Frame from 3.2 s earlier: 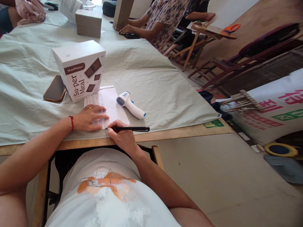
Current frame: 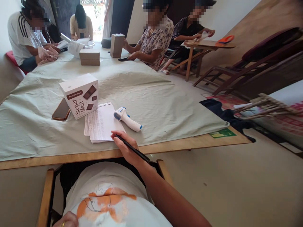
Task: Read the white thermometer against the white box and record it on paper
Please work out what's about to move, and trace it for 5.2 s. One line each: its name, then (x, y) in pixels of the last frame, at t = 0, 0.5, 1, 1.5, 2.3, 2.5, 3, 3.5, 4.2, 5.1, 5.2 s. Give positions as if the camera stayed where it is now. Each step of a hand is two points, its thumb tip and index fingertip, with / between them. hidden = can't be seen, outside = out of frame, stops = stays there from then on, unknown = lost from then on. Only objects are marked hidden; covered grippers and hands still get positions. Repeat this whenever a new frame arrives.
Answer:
white Super Meal box: (80, 96) (80, 96) (80, 96) (89, 96) (91, 102) (90, 101) (90, 102) (90, 102) (91, 102) (80, 82) (81, 82)
white and blue infrared thermometer: (127, 119) (127, 119) (127, 119) (127, 119) (115, 98) (104, 99) (103, 102) (103, 104) (129, 110) stops
black pen: (132, 148) (132, 135) (113, 131) (100, 131) (100, 131) (100, 131) (100, 131) (100, 131) (100, 131) (94, 126) (94, 126)
right hand: (114, 137)/(110, 133) (116, 128)/(112, 126) (117, 122)/(112, 124) (105, 132)/(107, 124) (111, 101)/(112, 109) (97, 100)/(100, 107) (97, 104)/(99, 109) (97, 105)/(98, 108) (122, 116)/(123, 118) (107, 121)/(106, 124) (108, 121)/(108, 124)

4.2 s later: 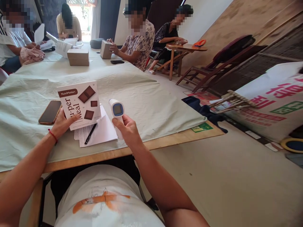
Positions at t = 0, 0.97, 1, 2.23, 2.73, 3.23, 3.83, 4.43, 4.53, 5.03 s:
white Super Meal box: (80, 105) (68, 86) (69, 85) (82, 88) stops
black pen: (90, 134) (85, 129) (85, 129) (107, 101) (104, 102) stops
left hand: (83, 116)/(77, 109) (72, 101)/(59, 96) (73, 100)/(60, 95) (111, 133)/(100, 117) (108, 128)/(97, 116) stops
right hand: (111, 118)/(113, 120) (98, 124)/(98, 127) (99, 124)/(99, 127) (96, 104)/(96, 105) stops

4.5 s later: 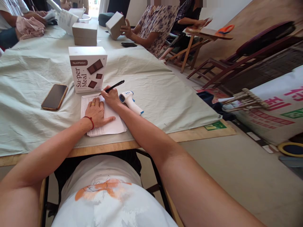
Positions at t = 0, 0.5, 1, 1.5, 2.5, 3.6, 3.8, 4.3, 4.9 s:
white Super Meal box: (88, 70) (88, 70) (88, 70) (88, 70) (88, 70) (87, 70) (87, 68) (96, 83) (95, 84)
black pen: (113, 87) (112, 87) (112, 87) (112, 86) (114, 86) (106, 113) (108, 114) stops
left hand: (115, 118)/(103, 103) (114, 118)/(102, 104) (114, 118)/(103, 103) (114, 118)/(102, 103) (115, 117)/(103, 103) (84, 80)/(75, 70) (82, 79)/(71, 69) (91, 88)/(88, 85) (90, 88)/(87, 84)
right hand: (101, 92)/(103, 93) (101, 92)/(102, 93) (101, 92)/(102, 93) (101, 92)/(103, 93) (102, 92)/(103, 93) (111, 121)/(100, 117) (110, 121)/(101, 117) (122, 107)/(123, 100) (113, 105)/(113, 114)

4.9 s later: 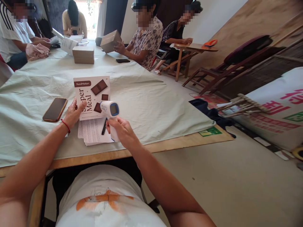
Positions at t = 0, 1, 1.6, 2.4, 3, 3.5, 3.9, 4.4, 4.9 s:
white Super Meal box: (92, 98) (93, 98) (93, 98) (93, 101) (84, 84) (90, 84) stops
white and blue infrared thermometer: (111, 116) (103, 120) (105, 122) (129, 115) (132, 115) stops
black pen: (104, 126) hidden hidden hidden hidden (103, 135) (117, 121) (116, 108) (117, 112)
left hand: (87, 101)/(86, 98) (87, 102)/(85, 98) (88, 101)/(86, 98) (89, 111)/(85, 103) (85, 99)/(80, 93) (85, 97)/(76, 90) (105, 134)/(105, 120) (107, 136)/(107, 121) (105, 137)/(107, 121)
right hand: (107, 117)/(109, 124) (97, 119)/(100, 123) (99, 122)/(100, 124) (128, 120)/(132, 119) (112, 122)/(108, 124) (111, 122)/(109, 125) (107, 111)/(105, 113) (102, 106)/(103, 107) (103, 108)/(103, 107)

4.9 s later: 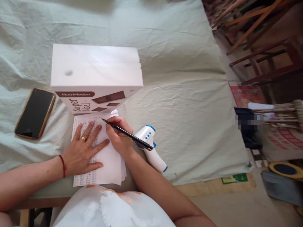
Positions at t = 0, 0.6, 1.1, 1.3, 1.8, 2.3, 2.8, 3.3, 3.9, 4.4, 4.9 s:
black pen: (128, 134) (126, 121) (123, 123) stops
left hand: (102, 164)/(109, 141) (101, 157)/(107, 136) (104, 159)/(107, 135) (108, 158)/(108, 134) (112, 158)/(111, 133) stops
right hand: (107, 125)/(107, 123) (105, 118)/(106, 117) unknown

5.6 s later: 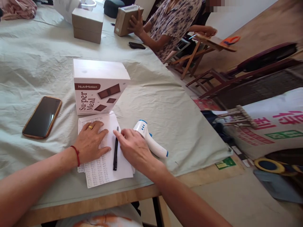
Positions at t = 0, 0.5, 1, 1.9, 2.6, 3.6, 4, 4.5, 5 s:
white Super Meal box: (99, 86) (104, 95) (108, 103) (107, 103) (106, 104) (108, 105) (105, 100) (88, 85) hidden
white and blue infrared thermometer: (150, 139) (150, 139) (150, 139) (159, 122) (136, 109) (150, 118) (157, 140) (147, 134) (151, 136)
black pen: (116, 149) (128, 154) (128, 154) (128, 154) (128, 154) (128, 154) (128, 154) (128, 154) (126, 153)
right hand: (123, 138)/(113, 133) (110, 154)/(106, 141) (109, 154)/(106, 141) (153, 122)/(142, 121) (130, 108)/(123, 119) (136, 126)/(134, 130) (139, 153)/(140, 155) (140, 138)/(143, 132) (127, 140)/(122, 141)

